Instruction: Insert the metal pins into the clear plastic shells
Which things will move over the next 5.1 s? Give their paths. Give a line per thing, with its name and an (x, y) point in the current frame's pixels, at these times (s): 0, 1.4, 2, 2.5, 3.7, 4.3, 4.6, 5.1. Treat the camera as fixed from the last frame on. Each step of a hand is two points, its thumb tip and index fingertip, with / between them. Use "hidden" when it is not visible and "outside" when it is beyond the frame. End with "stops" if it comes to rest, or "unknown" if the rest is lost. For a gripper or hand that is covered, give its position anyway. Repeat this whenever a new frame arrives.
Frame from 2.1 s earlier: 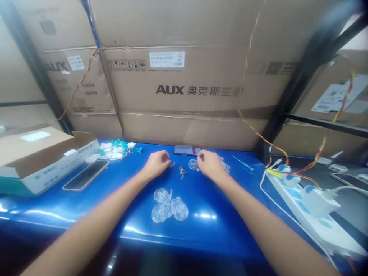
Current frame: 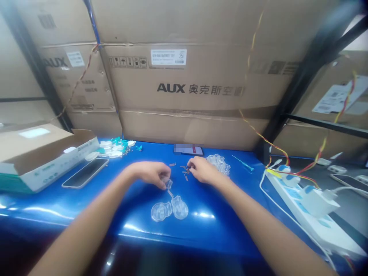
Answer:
clear plastic shell: (167, 182) (173, 162) (179, 164) (188, 176) (183, 161) (184, 161) stops
small metal pin: (186, 172) (188, 161) (183, 162) hidden hidden hidden hidden hidden
left hand: (164, 189)/(164, 184) (178, 165)/(178, 163) (181, 159)/(182, 167) (188, 174)/(187, 165) (185, 167)/(184, 155) stops
right hand: (192, 169)/(188, 168) (191, 163)/(186, 161) (179, 161)/(185, 164) (180, 161)/(185, 165) (184, 156)/(186, 161) (184, 154)/(186, 160) (182, 156)/(185, 163) (185, 155)/(189, 163)

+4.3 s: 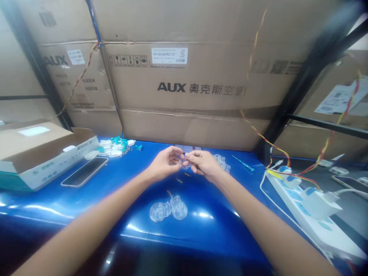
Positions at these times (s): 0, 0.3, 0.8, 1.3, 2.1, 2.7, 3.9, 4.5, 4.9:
clear plastic shell: (185, 161) (184, 163) (186, 161) (185, 163) (181, 161) (180, 162) (168, 150) (170, 151) (178, 158)
small metal pin: (187, 175) (187, 175) (187, 175) (187, 175) (187, 175) (187, 175) (187, 175) (189, 171) (185, 157)
left hand: (185, 167)/(184, 155) (186, 169)/(184, 156) (185, 167)/(182, 154) (184, 163)/(181, 153) (179, 157)/(178, 152) (183, 156)/(184, 163) (172, 150)/(169, 154) (174, 157)/(172, 155) (183, 160)/(181, 161)
right hand: (184, 154)/(186, 160) (183, 156)/(185, 162) (185, 155)/(189, 163) (184, 158)/(183, 161) (185, 155)/(187, 164) (183, 154)/(184, 162) (193, 169)/(192, 171) (191, 172)/(191, 174) (185, 156)/(187, 159)

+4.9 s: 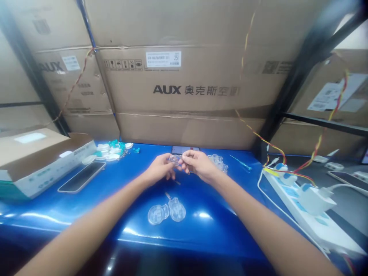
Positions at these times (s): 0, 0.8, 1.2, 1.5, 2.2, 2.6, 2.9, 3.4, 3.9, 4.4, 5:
clear plastic shell: (175, 159) (174, 158) (174, 156) (174, 156) (175, 157) (175, 156) (172, 153) (169, 153) (170, 156) (171, 156) (178, 163)
left hand: (180, 162)/(178, 162) (177, 162)/(176, 161) (177, 159)/(174, 159) (178, 158)/(174, 159) (178, 160)/(177, 161) (179, 161)/(177, 159) (174, 155)/(171, 156) (173, 153)/(170, 156) (174, 155)/(171, 157) (174, 156)/(171, 158) (182, 165)/(181, 166)
right hand: (182, 157)/(184, 160) (179, 157)/(181, 162) (178, 158)/(180, 164) (177, 158)/(181, 164) (178, 158)/(180, 166) (183, 155)/(186, 161) (191, 161)/(190, 164) (185, 166)/(181, 162) (188, 167)/(185, 168) (187, 169)/(186, 170) (183, 163)/(185, 164)

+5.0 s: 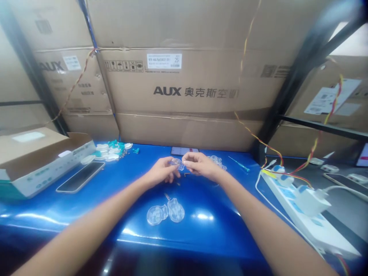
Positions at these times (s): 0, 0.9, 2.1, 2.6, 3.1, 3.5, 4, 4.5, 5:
right hand: (183, 163)/(185, 165) (182, 162)/(184, 165) (182, 162)/(183, 166) (184, 163)/(182, 167) (182, 161)/(179, 158) (181, 163)/(178, 161) (181, 163)/(180, 165) (182, 165)/(183, 169) (182, 165)/(182, 170)

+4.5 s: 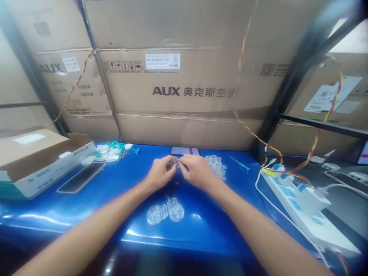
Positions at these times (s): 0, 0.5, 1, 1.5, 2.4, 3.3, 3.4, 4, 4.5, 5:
clear plastic shell: (175, 161) (176, 161) (176, 161) (175, 160) (175, 164) (177, 163) (176, 163) (175, 163) (180, 164) (184, 169)
left hand: (177, 165)/(179, 165) (177, 165)/(179, 165) (177, 166)/(179, 165) (178, 164)/(180, 159) (180, 162)/(180, 162) (180, 162)/(181, 160) (180, 162)/(181, 161) (178, 162)/(180, 161) (176, 163)/(176, 155) (169, 162)/(170, 161)
right hand: (181, 164)/(182, 168) (182, 165)/(182, 170) (181, 165)/(181, 170) (181, 164)/(179, 160) (179, 163)/(180, 171) (179, 163)/(180, 169) (179, 163)/(179, 169) (179, 163)/(180, 171) (184, 160)/(181, 163) (187, 165)/(186, 166)

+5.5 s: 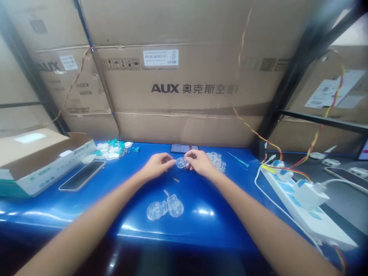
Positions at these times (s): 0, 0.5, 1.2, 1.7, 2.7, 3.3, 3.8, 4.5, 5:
clear plastic shell: (181, 163) (178, 162) (192, 162) hidden hidden hidden hidden hidden hidden
clear plastic shell: (175, 206) (175, 206) (175, 206) (175, 206) (174, 186) (173, 176) (166, 157) stops
left hand: (175, 162)/(175, 162) (178, 163)/(178, 163) (171, 159)/(172, 159) (158, 156)/(153, 160) (163, 160)/(156, 164) (172, 160)/(168, 163) stops
right hand: (186, 159)/(185, 158) (178, 166)/(178, 163) (194, 164)/(194, 162) (182, 171)/(184, 169) (174, 180)/(177, 175) (180, 174)/(179, 173) (185, 178)/(180, 177) (185, 182)/(180, 181) (183, 181)/(180, 182)

